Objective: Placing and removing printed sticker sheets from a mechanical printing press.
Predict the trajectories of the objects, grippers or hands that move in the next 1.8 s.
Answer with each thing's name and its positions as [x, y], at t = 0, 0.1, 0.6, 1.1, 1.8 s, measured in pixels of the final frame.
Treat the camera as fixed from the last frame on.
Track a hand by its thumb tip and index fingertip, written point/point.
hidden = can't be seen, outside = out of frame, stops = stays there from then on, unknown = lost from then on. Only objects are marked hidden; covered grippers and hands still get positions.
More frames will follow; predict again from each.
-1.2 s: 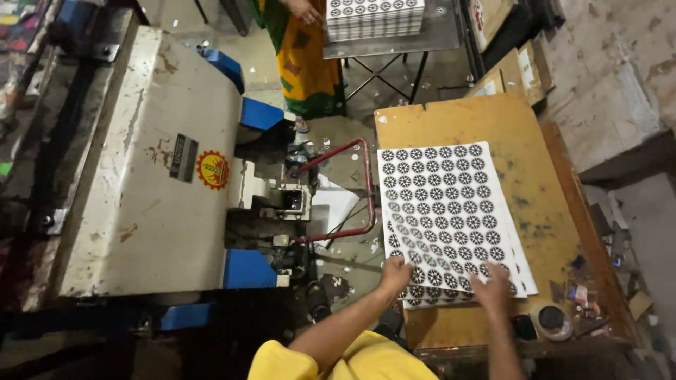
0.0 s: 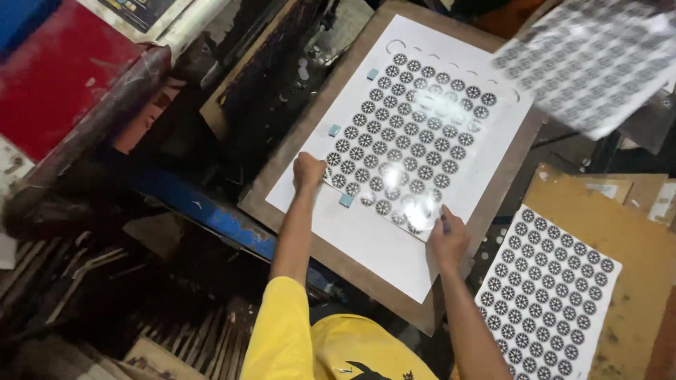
white sticker sheet with black wheel prints: [410, 142] [409, 139] hidden hidden [379, 145]
white sticker sheet with black wheel prints: [544, 301] [544, 301] [544, 301] [535, 314] [504, 231]
left hand: [322, 163]/[315, 162] [315, 165]/[305, 166] [472, 336]/[472, 329] [483, 344]/[476, 343] [485, 283]/[479, 277]
right hand: [436, 220]/[443, 206] [449, 229]/[452, 213] [471, 338]/[505, 323] [484, 333]/[501, 320] [523, 326]/[512, 321]

